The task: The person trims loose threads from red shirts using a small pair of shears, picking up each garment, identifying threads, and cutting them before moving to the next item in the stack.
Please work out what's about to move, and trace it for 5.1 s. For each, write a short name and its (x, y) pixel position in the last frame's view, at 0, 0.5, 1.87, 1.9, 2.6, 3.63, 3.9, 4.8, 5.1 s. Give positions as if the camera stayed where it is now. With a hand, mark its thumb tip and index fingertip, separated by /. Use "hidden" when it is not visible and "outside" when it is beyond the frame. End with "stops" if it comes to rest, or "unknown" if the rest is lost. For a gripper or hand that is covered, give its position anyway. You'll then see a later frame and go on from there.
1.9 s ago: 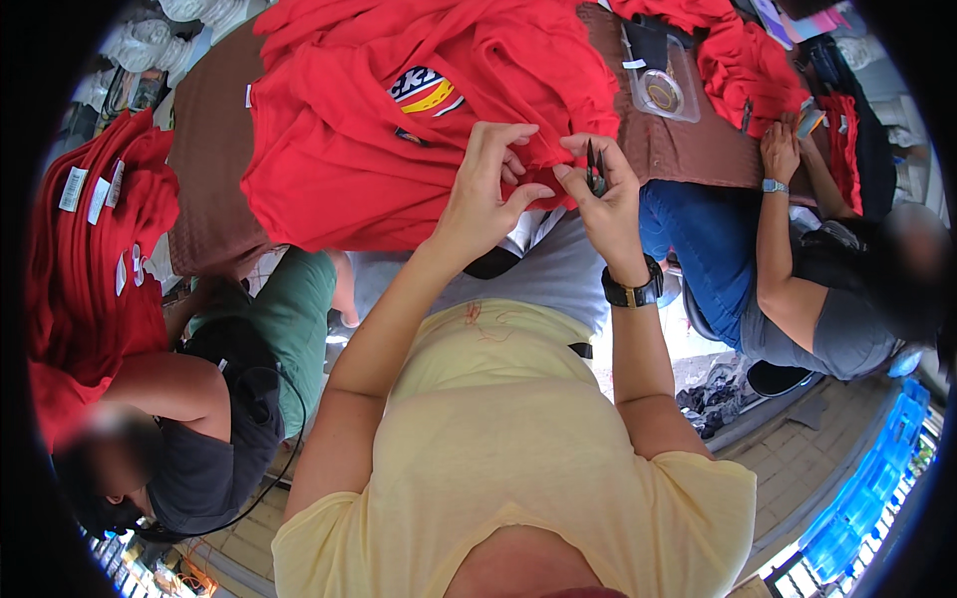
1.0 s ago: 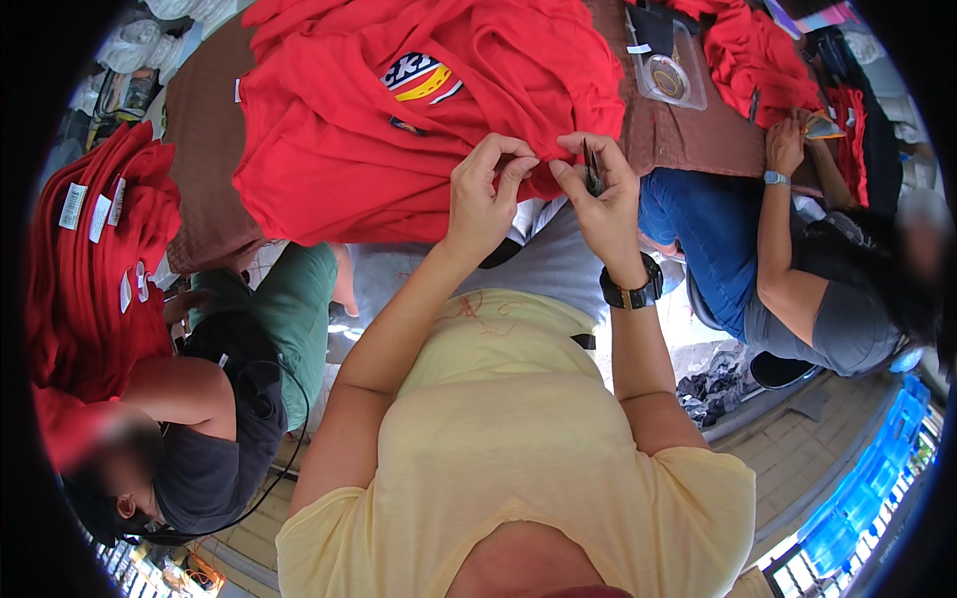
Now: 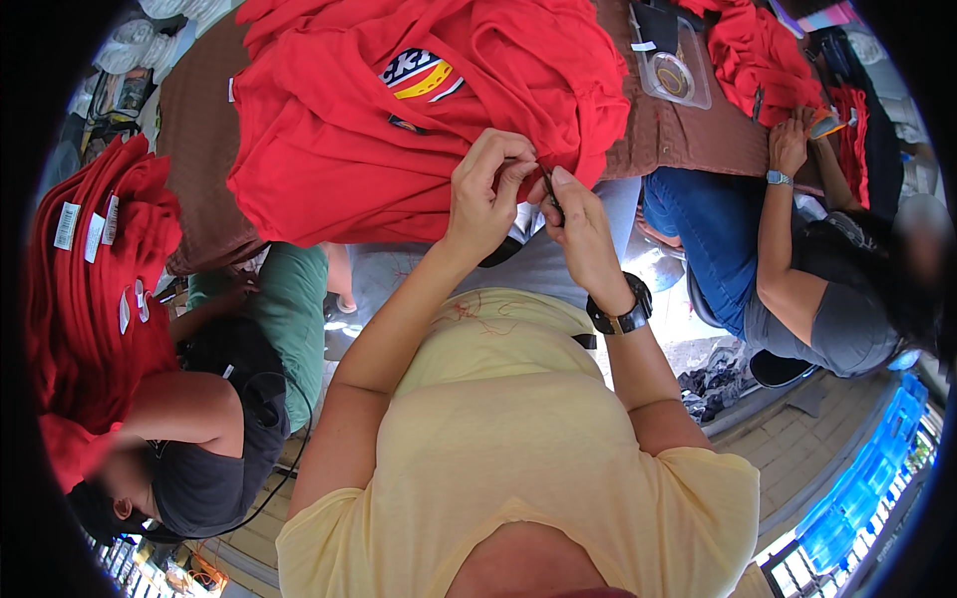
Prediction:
small black thread shears: (552, 194) (550, 195) (580, 172) (580, 172) (535, 169) (641, 143) (628, 140) (552, 200) (528, 201)
left hand: (525, 160)/(526, 158) (525, 160)/(526, 160) (520, 159)/(521, 160) (520, 158)/(521, 160) (524, 164)/(522, 166) (505, 167)/(484, 149) (500, 155)/(483, 114) (504, 166)/(503, 153) (487, 155)/(491, 152)
right hand: (564, 171)/(536, 204) (550, 166)/(535, 199) (551, 159)/(551, 157) (553, 158)/(552, 158) (542, 171)/(527, 198) (598, 122)/(596, 134) (576, 123)/(589, 113) (518, 176)/(527, 176) (539, 163)/(506, 213)

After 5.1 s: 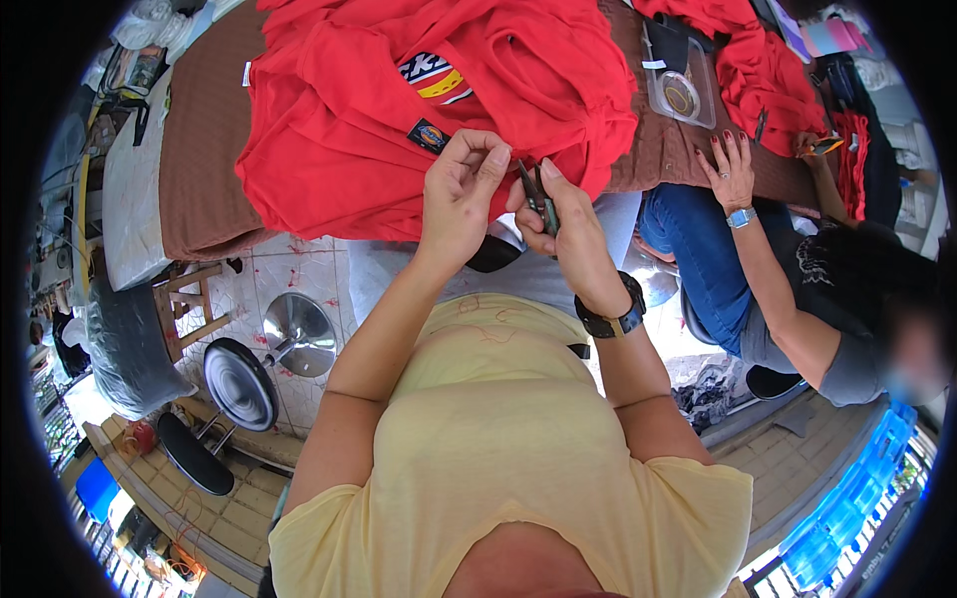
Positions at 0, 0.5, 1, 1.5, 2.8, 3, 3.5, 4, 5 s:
small black thread shears: (538, 197) (531, 196) (576, 179) (543, 198) (521, 185) (536, 190) (538, 164) (558, 154) (518, 179)
left hand: (500, 149)/(504, 147) (497, 155)/(492, 150) (509, 157)/(502, 132) (507, 160)/(500, 144) (500, 165)/(499, 165) (489, 163)/(474, 147) (498, 154)/(480, 136) (492, 142)/(490, 131) (498, 145)/(495, 144)
right hand: (552, 160)/(515, 208) (543, 157)/(516, 208) (534, 159)/(546, 147) (511, 180)/(523, 171) (520, 148)/(512, 196) (533, 160)/(529, 202) (521, 158)/(518, 144) (526, 141)/(522, 142) (529, 154)/(503, 198)

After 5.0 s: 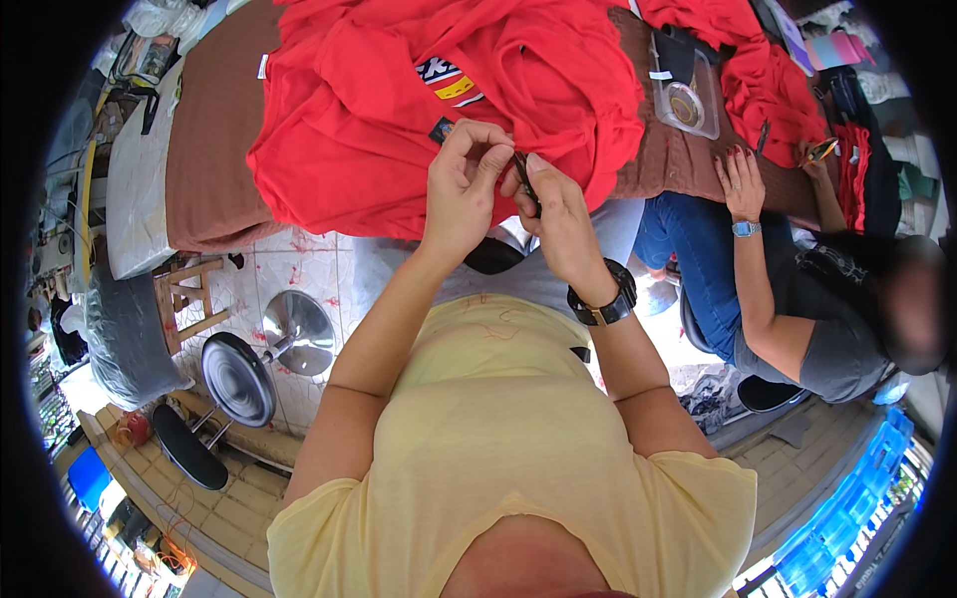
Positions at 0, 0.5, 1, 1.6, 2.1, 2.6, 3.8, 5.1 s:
small black thread shears: (526, 181) (531, 184) (534, 188) (582, 156) (587, 162) (534, 133) (526, 164) (588, 174)
left hand: (508, 147)/(506, 146) (513, 155)/(509, 153) (513, 157)/(513, 158) (498, 189)/(489, 185) (517, 150)/(509, 148) (493, 151)/(487, 146) (512, 160)/(509, 159) (523, 133)/(528, 136)
right hand: (539, 156)/(512, 199) (527, 146)/(516, 189) (525, 143)/(519, 183) (545, 143)/(538, 137) (550, 145)/(547, 126) (524, 148)/(509, 125) (523, 151)/(522, 186) (558, 150)/(566, 147)

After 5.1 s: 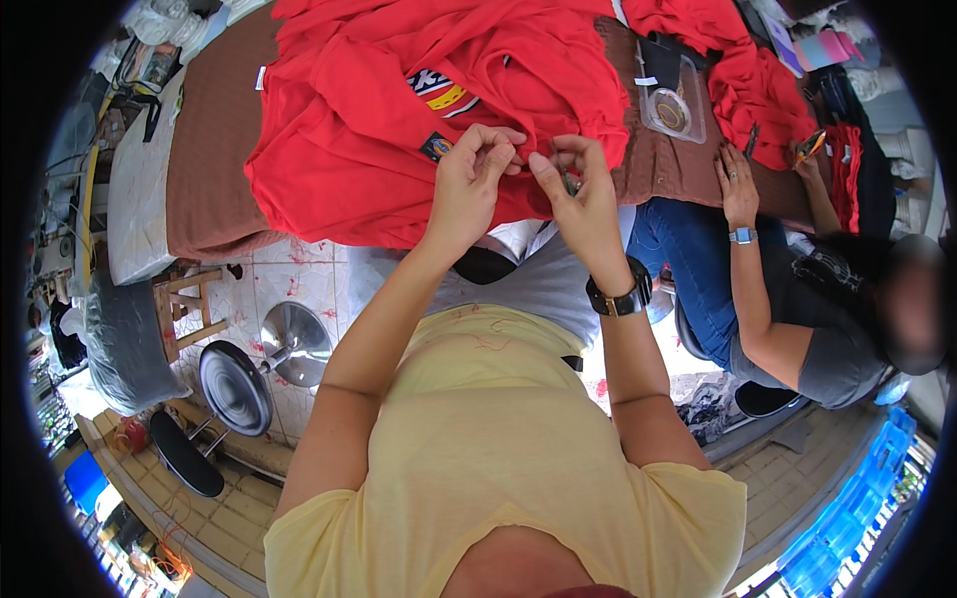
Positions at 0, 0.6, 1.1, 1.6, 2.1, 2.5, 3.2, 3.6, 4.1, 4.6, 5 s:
red shirt with logo: (443, 124) (439, 125) (437, 125) (434, 127) (432, 130) (428, 129) (433, 129) (436, 130) (427, 132) (425, 134) (431, 129)
small black thread shears: (571, 181) (530, 160) (614, 170) (598, 156) (565, 126) (571, 120) (568, 148) (576, 144) (540, 126) (544, 46) (573, 126)
left hand: (507, 142)/(511, 145) (513, 145)/(520, 147) (489, 240)/(486, 233) (496, 192)/(485, 176) (456, 138)/(470, 101) (405, 114)/(417, 88) (512, 143)/(509, 141) (484, 190)/(486, 177) (463, 165)/(458, 154) (397, 103)/(383, 94) (457, 193)/(453, 190)
right hand: (541, 157)/(549, 155) (541, 168)/(552, 168) (574, 149)/(596, 144) (550, 138)/(569, 136) (539, 139)/(528, 118) (543, 132)/(537, 114) (534, 154)/(531, 130) (540, 148)/(541, 130) (504, 152)/(496, 137) (504, 77)/(512, 56) (536, 110)/(557, 112)

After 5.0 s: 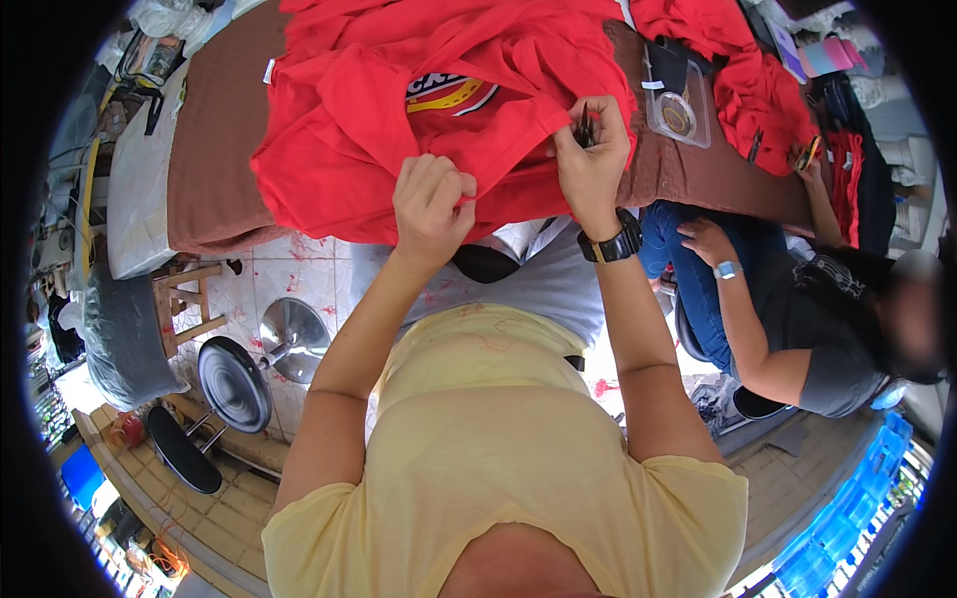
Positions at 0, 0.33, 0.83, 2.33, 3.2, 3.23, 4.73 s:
red shirt with logo: (446, 127) (450, 127) (443, 133) (444, 129) (460, 129) (460, 129) (418, 131)
small black thread shears: (585, 129) (607, 130) (581, 60) (556, 68) (659, 188) (654, 190) hidden
left hand: (468, 191)/(464, 188) (477, 182)/(461, 169) (415, 97)/(416, 95) (403, 136)/(399, 134) (446, 148)/(427, 116) (413, 130)/(389, 102) (423, 230)/(411, 205)
right hand: (549, 112)/(570, 114) (575, 111)/(595, 111) (549, 60)/(543, 19) (536, 63)/(552, 56) (611, 182)/(624, 160) (611, 178)/(625, 156) (347, 19)/(365, 7)

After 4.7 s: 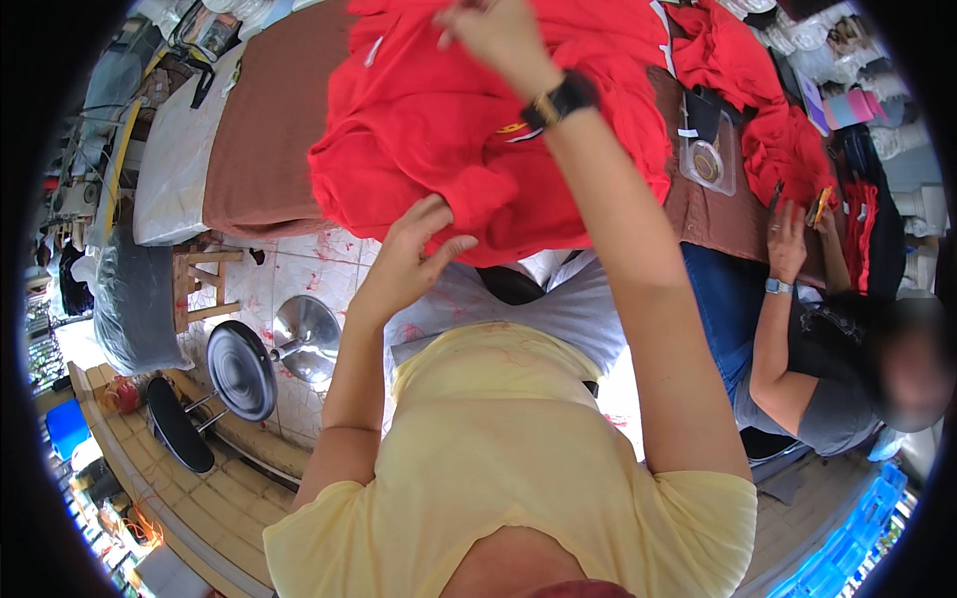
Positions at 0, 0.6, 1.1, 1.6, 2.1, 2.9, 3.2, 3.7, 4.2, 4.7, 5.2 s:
red shirt with logo: (481, 149) (489, 152) (490, 146) (498, 139) (505, 148) stops
small black thread shears: hidden (463, 118) (560, 61) (694, 161) (629, 196) (630, 192) (646, 185) (659, 185) (674, 129) (564, 270) (601, 146)
left hand: (475, 243)/(465, 218) (393, 166)/(398, 161) (372, 138)/(362, 138) (506, 221)/(512, 180) (551, 145)/(553, 123) (572, 155)/(574, 132) (607, 115)/(608, 104) (400, 244)/(399, 242) (438, 243)/(439, 231) (416, 281)/(416, 283) (543, 185)/(533, 154)
right hand: (428, 30)/(443, 22) (444, 135)/(438, 111) (509, 71)/(519, 57) (664, 163)/(683, 136) (595, 176)/(604, 178) (604, 165)/(615, 161) (614, 170)/(641, 163) (635, 163)/(646, 153) (656, 111)/(656, 111) (549, 270)/(544, 247) (571, 142)/(583, 143)

